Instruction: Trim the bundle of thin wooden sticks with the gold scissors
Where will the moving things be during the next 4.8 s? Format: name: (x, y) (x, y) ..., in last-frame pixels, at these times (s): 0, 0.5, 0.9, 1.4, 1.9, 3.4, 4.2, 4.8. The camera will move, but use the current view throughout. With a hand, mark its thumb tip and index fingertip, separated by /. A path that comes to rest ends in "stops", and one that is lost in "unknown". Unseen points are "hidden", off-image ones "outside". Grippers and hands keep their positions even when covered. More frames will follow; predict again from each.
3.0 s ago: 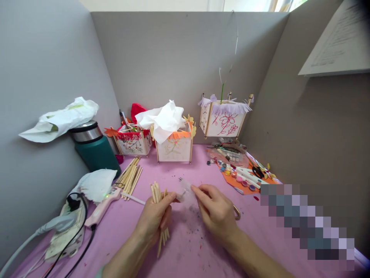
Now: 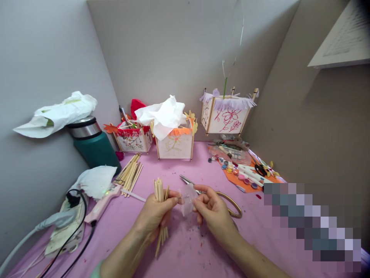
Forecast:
bundle of thin wooden sticks: (162, 214) (161, 214) (161, 214) (160, 215) (163, 215) (166, 199) (165, 201) (165, 202)
gold-handled scissors: (210, 197) (210, 197) (210, 197) (210, 197) (210, 197) (206, 195) (205, 199) (200, 198)
clear plastic wrapper: (188, 199) (190, 197) (189, 197) (188, 203) (196, 194) hidden hidden hidden
left hand: (180, 196)/(180, 198) (178, 194)/(178, 203) (179, 193)/(178, 201) (176, 190)/(179, 200) (180, 192)/(182, 202) (173, 185)/(176, 182) (175, 187)/(177, 184) (172, 185)/(176, 181)
right hand: (193, 197)/(195, 189) (193, 199)/(195, 190) (194, 200)/(196, 190) (193, 198)/(194, 190) (205, 188)/(203, 184) (204, 201)/(192, 192) (197, 210)/(195, 194) (194, 212)/(196, 193)

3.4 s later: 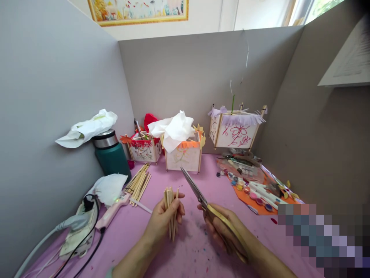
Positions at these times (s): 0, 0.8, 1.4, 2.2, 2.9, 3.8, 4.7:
bundle of thin wooden sticks: (172, 212) (171, 215) (171, 216) (169, 226) (167, 228) (167, 228) (171, 222)
gold-handled scissors: (213, 212) (211, 217) (207, 215) (207, 215) (206, 219) (206, 222) (219, 213)
left hand: (179, 198)/(182, 196) (181, 202)/(183, 198) (179, 198)/(182, 195) (181, 202)/(184, 212) (181, 204)/(179, 206) (181, 205)/(180, 214) (178, 199)/(178, 194)
right hand: (210, 219)/(198, 208) (203, 229)/(201, 211) (200, 230)/(202, 209) (202, 227)/(205, 207) (208, 222)/(205, 219) (211, 225)/(206, 222) (206, 216)/(206, 211)

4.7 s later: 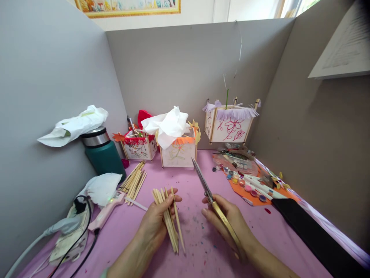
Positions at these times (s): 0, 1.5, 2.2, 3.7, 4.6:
gold-handled scissors: (215, 206) (211, 206) (206, 211) stops
left hand: (175, 195)/(174, 190) (179, 199)/(184, 201) (178, 197)/(179, 209) (178, 196)/(178, 199) (177, 198)/(178, 196)
right hand: (203, 210)/(203, 205) (205, 212)/(207, 203) (200, 223)/(204, 207) (201, 223)/(205, 215) (201, 222)/(207, 215)

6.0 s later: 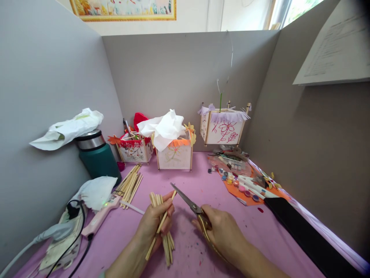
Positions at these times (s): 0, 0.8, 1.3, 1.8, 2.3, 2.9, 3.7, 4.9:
bundle of thin wooden sticks: (162, 227) (164, 222) (170, 224) (176, 226) (184, 243) (179, 235) (164, 222) (160, 220)
gold-handled scissors: (202, 215) (206, 221) (206, 218) (208, 210) (214, 207) (224, 197) (203, 208) (201, 213)
left hand: (173, 199)/(175, 195) (173, 199)/(174, 190) (181, 209)/(186, 199) (186, 210)/(194, 209) (201, 232)/(210, 246) (193, 219)/(197, 230) (175, 200)/(177, 200) (171, 198)/(172, 205)
right hand: (198, 221)/(203, 222) (203, 202)/(194, 224) (202, 205)/(192, 218) (201, 215)/(196, 207) (200, 213)/(200, 199) (210, 200)/(211, 189) (205, 214)/(199, 202) (206, 218)/(199, 211)

